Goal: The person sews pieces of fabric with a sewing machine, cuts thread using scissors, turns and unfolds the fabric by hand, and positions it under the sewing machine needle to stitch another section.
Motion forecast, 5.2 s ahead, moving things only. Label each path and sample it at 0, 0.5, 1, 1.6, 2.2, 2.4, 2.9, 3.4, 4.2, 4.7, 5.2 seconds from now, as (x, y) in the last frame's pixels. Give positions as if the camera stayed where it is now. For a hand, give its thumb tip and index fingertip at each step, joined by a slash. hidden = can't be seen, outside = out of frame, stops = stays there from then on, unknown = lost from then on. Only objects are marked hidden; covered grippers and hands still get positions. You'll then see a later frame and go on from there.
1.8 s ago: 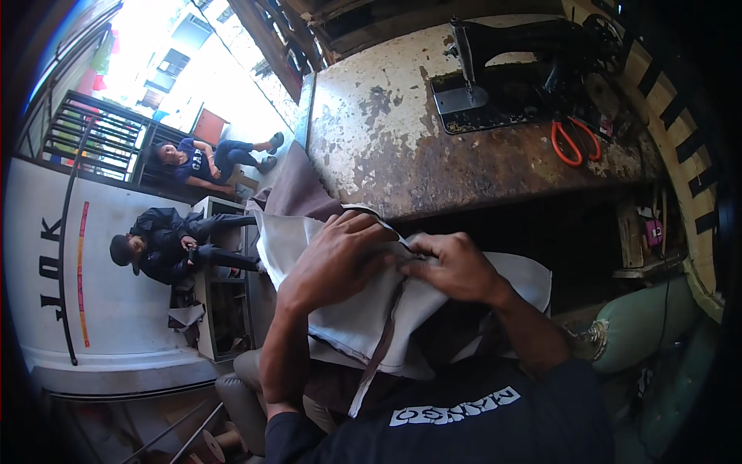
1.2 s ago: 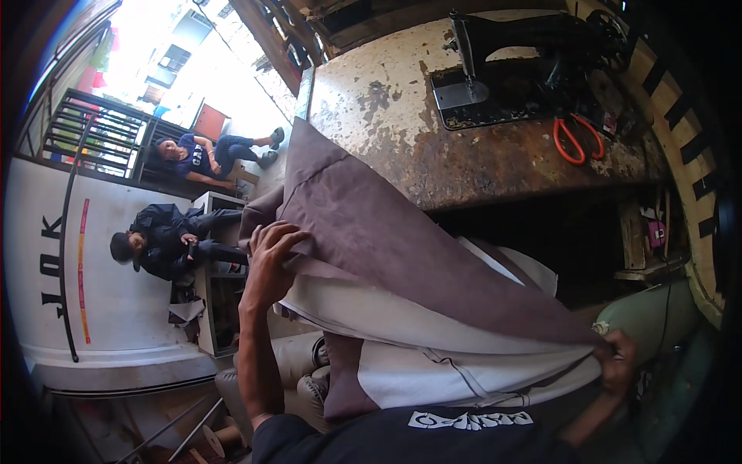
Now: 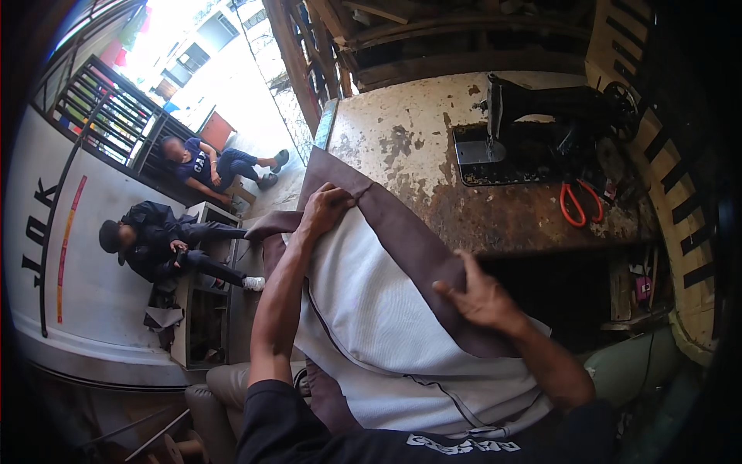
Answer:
brown and white upholstery fabric: (388, 307) (417, 309) (421, 310) (401, 275) (407, 261) (395, 264) (403, 265) (402, 268) (405, 264) (382, 251) (371, 297)
left hand: (353, 203)/(350, 198) (504, 258)/(511, 252) (523, 325)/(528, 319) (495, 306)/(504, 300) (396, 77)/(391, 81) (416, 134)/(405, 138) (422, 143)/(412, 146) (423, 140)/(415, 142) (419, 140)/(411, 138) (419, 139)/(412, 134) (488, 230)/(476, 219)
right hand: (436, 282)/(459, 258) (542, 418)/(549, 401) (540, 315)/(534, 287) (437, 188)/(448, 190) (425, 208)/(432, 217) (442, 202)/(435, 215) (460, 211)/(466, 227) (460, 217)/(468, 233) (455, 219)/(461, 233) (453, 222)/(464, 230) (480, 263)/(481, 229)

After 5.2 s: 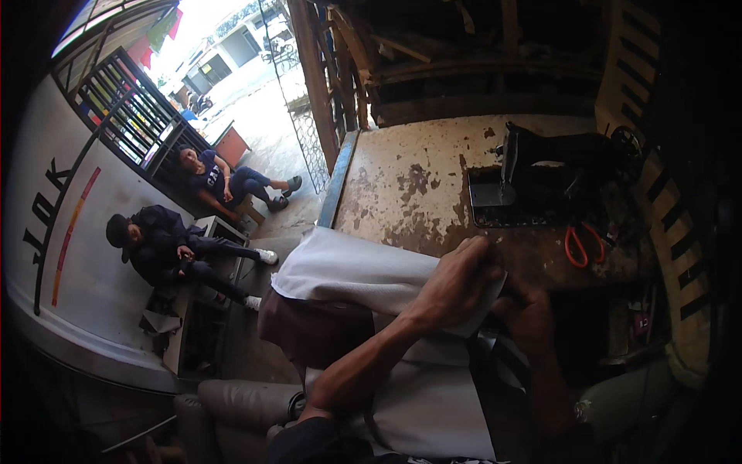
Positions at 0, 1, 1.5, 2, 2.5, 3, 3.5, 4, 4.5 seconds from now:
brown and white upholstery fabric: (383, 331) (406, 370) (412, 388) (397, 387) (400, 377) (388, 379) (423, 381) (413, 379) (413, 377)
left hand: (496, 275)/(486, 265) (329, 355)/(325, 331) (289, 428)/(296, 405) (247, 360)/(244, 344) (240, 366)/(271, 362) (227, 375)/(227, 370) (275, 325)/(260, 307) (291, 340)/(289, 337) (285, 330)/(284, 333)
right hand: (487, 305)/(489, 274) (661, 369)/(668, 348) unknown

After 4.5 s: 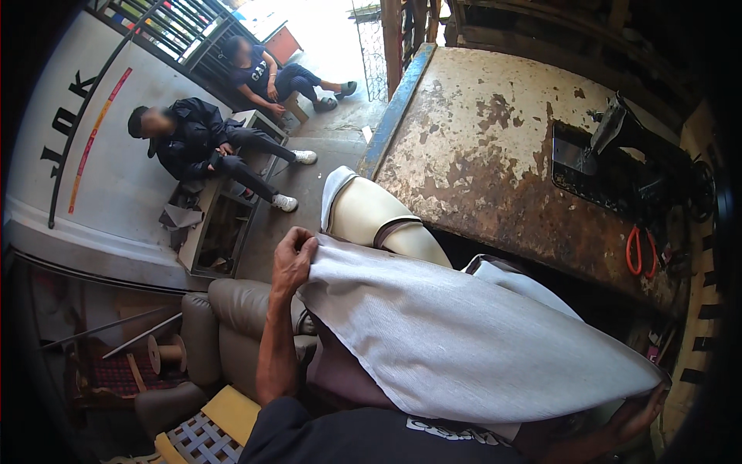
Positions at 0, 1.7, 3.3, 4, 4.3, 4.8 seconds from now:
brown and white upholstery fabric: (446, 325) (221, 348) (487, 205) stops
left hand: (314, 239)/(312, 241) (61, 151)/(64, 136) (558, 130)/(559, 120) (548, 117)/(544, 107) (547, 115)/(540, 106) (544, 107)/(540, 100)
right hand: (661, 390)/(664, 374) outside (518, 309)/(516, 324) (531, 297)/(520, 302) (526, 288)/(515, 294) (528, 289)/(517, 301)

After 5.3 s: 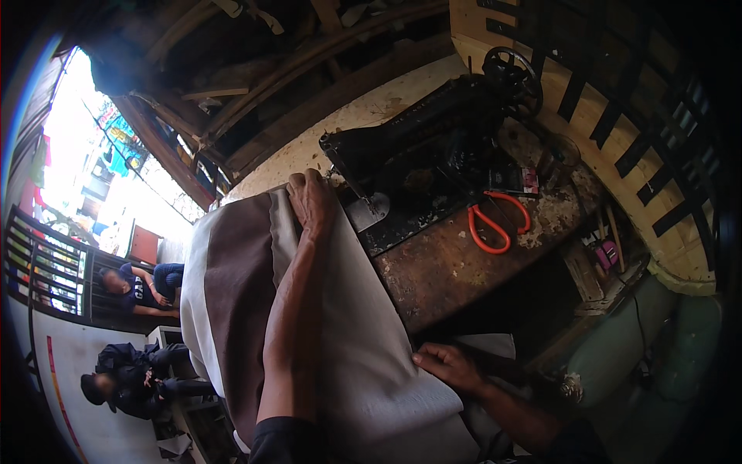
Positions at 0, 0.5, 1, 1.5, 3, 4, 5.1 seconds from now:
brown and white upholstery fabric: (325, 322) (320, 323) (331, 334) (339, 335) (321, 332) (314, 327) (312, 322)
left hand: (323, 180)/(316, 175) (332, 194)/(326, 180) (375, 222)/(352, 192) (384, 230)/(356, 203) (386, 237)/(378, 209) (388, 237)/(381, 212) (390, 245)/(384, 215)
right hand: (413, 358)/(416, 367) (401, 352)/(413, 359) (435, 405)/(455, 409) (448, 415)/(461, 423) (390, 218)/(392, 216) (534, 64)/(540, 69) (374, 175)/(356, 154)

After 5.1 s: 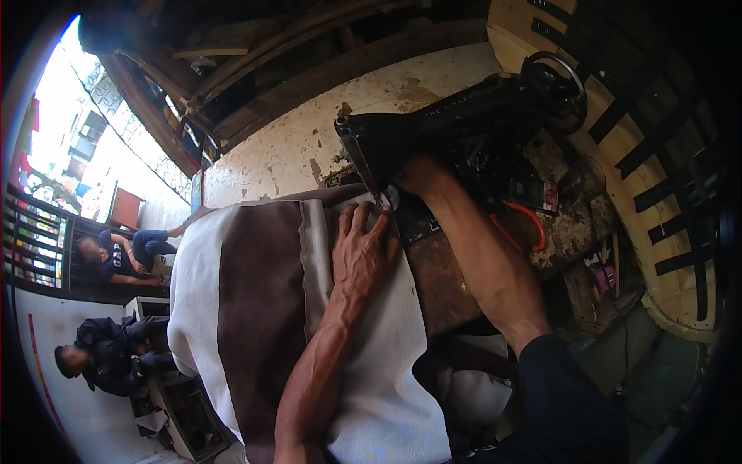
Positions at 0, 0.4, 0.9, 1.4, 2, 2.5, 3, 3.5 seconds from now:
brown and white upholstery fabric: (299, 319) (295, 316) (317, 327) (320, 340) (309, 321) (310, 303) (312, 286) (307, 273)
left hand: (390, 241)/(387, 208) (388, 235)/(385, 204) (381, 220)/(379, 201) (388, 284)/(398, 248) (396, 283)/(403, 245) (391, 266)/(398, 228) (385, 256)/(389, 218) (381, 241)/(386, 203)
right hand: (379, 161)/(362, 135) (376, 156)/(365, 135) (400, 307)/(414, 287) (409, 359)/(415, 339) (421, 368)/(429, 348) (425, 354)/(415, 349) (420, 358)/(411, 350) (414, 358)/(406, 349)

